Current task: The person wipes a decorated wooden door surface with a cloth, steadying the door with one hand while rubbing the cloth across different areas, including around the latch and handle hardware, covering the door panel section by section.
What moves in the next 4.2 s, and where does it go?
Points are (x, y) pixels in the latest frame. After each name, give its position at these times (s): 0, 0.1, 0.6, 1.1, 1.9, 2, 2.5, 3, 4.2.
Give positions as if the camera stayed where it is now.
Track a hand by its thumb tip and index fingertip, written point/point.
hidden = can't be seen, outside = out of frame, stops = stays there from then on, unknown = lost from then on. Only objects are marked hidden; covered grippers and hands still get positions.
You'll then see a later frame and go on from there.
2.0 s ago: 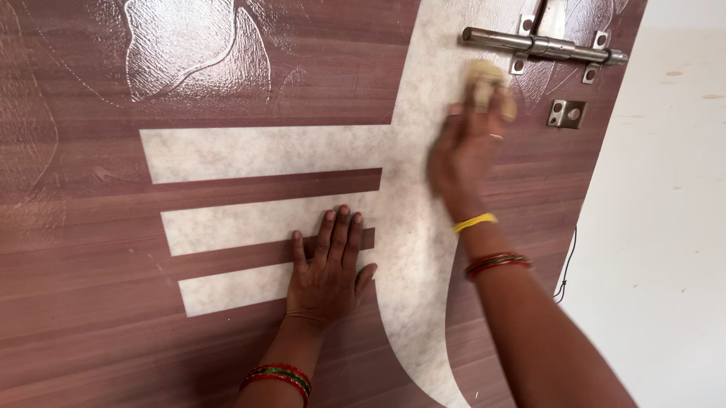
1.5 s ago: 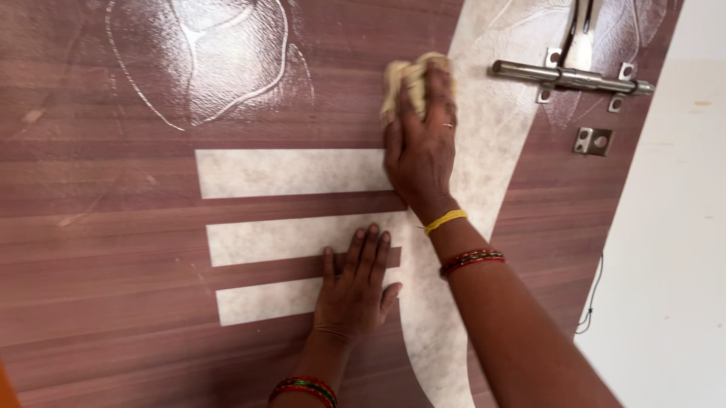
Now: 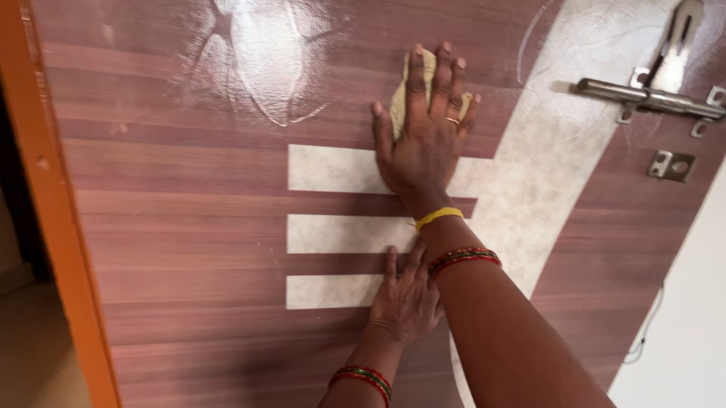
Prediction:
pale yellow cloth: (428, 96) (426, 94) (428, 92) (405, 97) (484, 56) (438, 30) (25, 12) outside (308, 107)
left hand: (449, 302)/(446, 256) (450, 300)/(445, 254) (227, 185)/(138, 134) (187, 171)/(90, 119) (157, 170)/(88, 116) (156, 169)/(87, 115) (167, 181)/(117, 149) (159, 173)/(91, 120) (159, 173)/(96, 123)
right hand: (377, 103)/(420, 48) (379, 103)/(418, 48) (381, 103)/(417, 45) (347, 88)/(399, 50) (422, 34)/(496, 1) (369, 18)/outside outside (218, 34)/outside (248, 120)/(296, 68)

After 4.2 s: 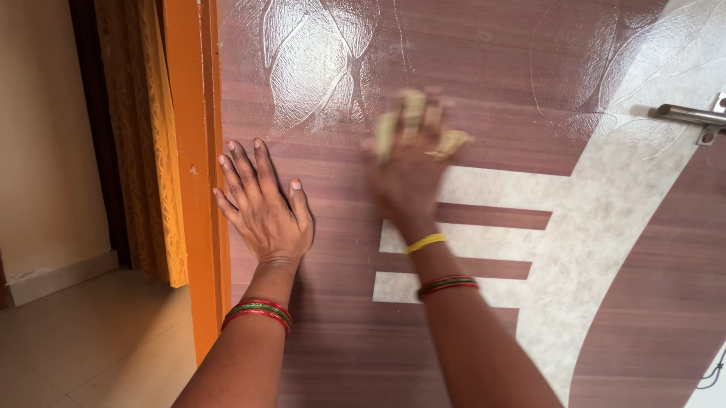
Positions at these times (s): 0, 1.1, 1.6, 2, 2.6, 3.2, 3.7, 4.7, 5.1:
pale yellow cloth: (416, 128) (634, 222) (435, 208) (377, 235) (490, 141) (297, 183) (363, 267) (541, 164) (585, 158)
right hand: (367, 139)/(408, 96) (597, 204)/(653, 189) (387, 214)/(433, 177) (358, 266)/(358, 240) (440, 140)/(494, 110) (285, 226)/(263, 187) (361, 300)/(335, 268) (495, 179)/(528, 133) (540, 164)/(582, 127)

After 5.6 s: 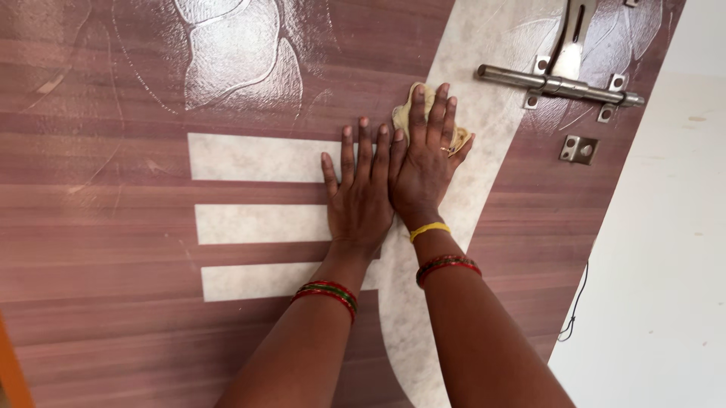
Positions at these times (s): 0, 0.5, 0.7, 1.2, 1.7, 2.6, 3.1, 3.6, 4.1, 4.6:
pale yellow cloth: (430, 120) (513, 141) (553, 137) (615, 170) (586, 195) (560, 214) (490, 252) (488, 277) (514, 315) (355, 343)
left hand: (389, 174)/(383, 125) (405, 178)/(379, 128) stops
right hand: (399, 128)/(420, 87) (484, 155)/(496, 115) (533, 154)/(547, 121) (608, 167)/(606, 168) (580, 195)/(598, 175) (534, 226)/(570, 203) (460, 257)/(493, 239) (459, 289)/(480, 264) (487, 310)/(518, 299) (348, 365)/(339, 334)

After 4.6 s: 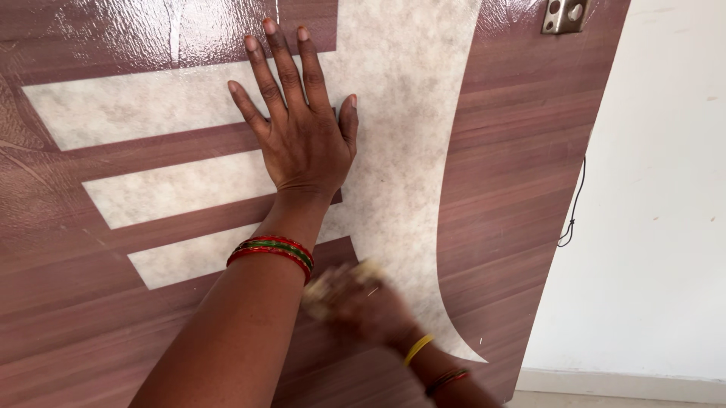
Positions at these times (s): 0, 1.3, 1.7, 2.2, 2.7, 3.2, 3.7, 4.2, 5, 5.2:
pale yellow cloth: (344, 289) (395, 88) (404, 95) (406, 95) (405, 94) (249, 142) (406, 207) (246, 276) (267, 127) (156, 151)
left hand: (350, 92)/(298, 31) (344, 94)/(300, 32) (345, 95)/(302, 34) (325, 145)/(305, 77) (166, 200)/(90, 151) (150, 202)/(91, 150) (146, 200)/(95, 150) (149, 200)/(94, 150) (150, 203)/(93, 152) (145, 205)/(82, 156)
right hand: (341, 312)/(326, 284) (365, 109)/(379, 58) (366, 104)/(394, 58) (367, 107)/(397, 57) (368, 102)/(399, 55) (208, 174)/(227, 121) (372, 217)/(391, 177) (229, 308)/(228, 267) (233, 147)/(244, 97) (145, 190)/(98, 140)

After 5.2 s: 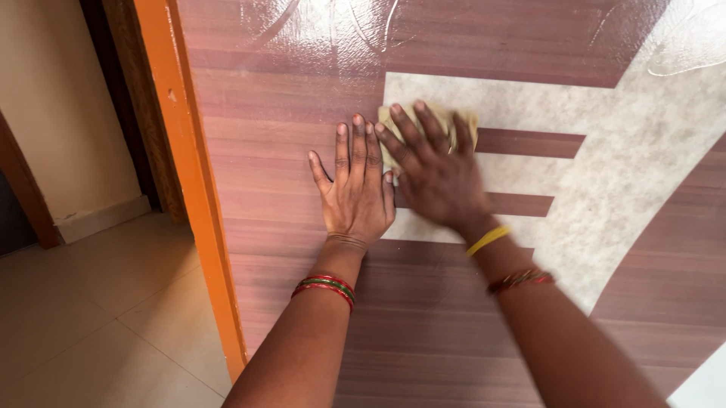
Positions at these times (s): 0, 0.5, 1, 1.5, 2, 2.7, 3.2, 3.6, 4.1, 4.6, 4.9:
pale yellow cloth: (427, 136) (425, 76) (428, 78) (347, 127) (286, 315) (518, 146) (460, 75) (608, 51) (277, 89) (261, 6) outside
left hand: (388, 173)/(369, 126) (391, 174)/(372, 126) (315, 203)/(238, 133) (283, 240)/(240, 137) (276, 238)/(245, 137) (288, 243)/(241, 134) (289, 242)/(242, 134) (288, 242)/(243, 135) stops
right hand: (403, 163)/(392, 117) (387, 115)/(384, 55) (389, 112)/(386, 53) (314, 154)/(312, 104) (289, 334)/(262, 314) (467, 154)/(492, 115) (418, 124)/(421, 77) (559, 45)/(620, 8) (266, 127)/(238, 92) (234, 58)/outside (271, 25)/outside

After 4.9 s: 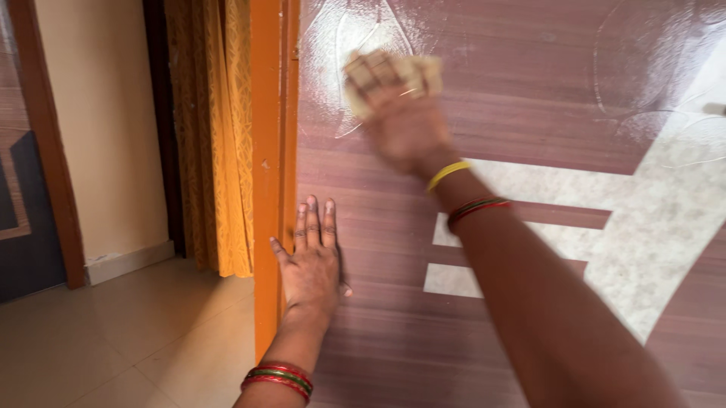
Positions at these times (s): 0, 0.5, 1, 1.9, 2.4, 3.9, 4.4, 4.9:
pale yellow cloth: (390, 84) (630, 90) (608, 127) outside (702, 161) (572, 107) (629, 39) outside
left hand: (347, 291)/(327, 201) (347, 291)/(324, 200) (351, 294)/(323, 200) (525, 285)/(505, 167) (522, 285)/(504, 169) (541, 237)/(509, 144) (482, 125)/(423, 43) (470, 150)/(423, 82)
right hand: (362, 120)/(349, 74) (578, 88)/(619, 46) (561, 148)/(589, 98) (683, 168)/outside (659, 157)/(714, 132) (538, 140)/(550, 100) (555, 82)/(590, 40) (677, 6)/outside

